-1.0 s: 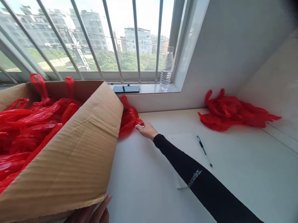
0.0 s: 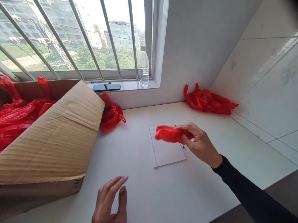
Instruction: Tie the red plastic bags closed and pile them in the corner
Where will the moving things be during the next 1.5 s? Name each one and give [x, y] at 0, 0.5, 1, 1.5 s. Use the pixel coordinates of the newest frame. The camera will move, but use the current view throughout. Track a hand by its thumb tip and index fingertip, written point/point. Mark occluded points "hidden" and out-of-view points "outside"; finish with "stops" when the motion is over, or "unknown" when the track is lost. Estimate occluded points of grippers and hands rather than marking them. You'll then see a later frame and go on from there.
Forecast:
red plastic bag: [171, 134] [163, 200] [166, 207] [161, 209]
left hand: [123, 189]/[127, 177] [143, 215]/[154, 204] [152, 212]/[153, 215] [137, 208]/[138, 210]
right hand: [182, 134]/[177, 129] [180, 203]/[171, 186] [184, 205]/[180, 208] [182, 197]/[182, 199]

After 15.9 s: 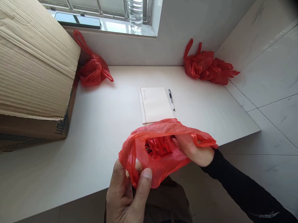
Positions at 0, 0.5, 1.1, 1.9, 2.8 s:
left hand: [149, 168]/[140, 153] [120, 185]/[122, 155] [156, 183]/[170, 187] [137, 165]/[142, 171] [153, 196]/[145, 146]
right hand: [185, 131]/[167, 138] [211, 162]/[202, 138] [175, 170]/[158, 168] [166, 159]/[145, 157] [164, 162]/[158, 173]

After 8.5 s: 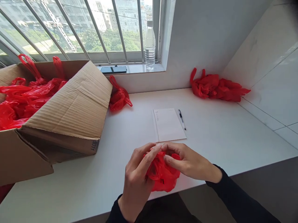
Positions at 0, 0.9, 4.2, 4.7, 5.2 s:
red plastic bag: [163, 172] [156, 167] [132, 96] stops
red plastic bag: [203, 87] [203, 87] [188, 89] [184, 89] [160, 102]
left hand: [153, 160]/[163, 147] [160, 168]/[163, 151] unknown
right hand: [163, 156]/[157, 159] [166, 160]/[159, 148] [194, 94]/[200, 91] [187, 93]/[191, 90] [181, 104]/[179, 104]

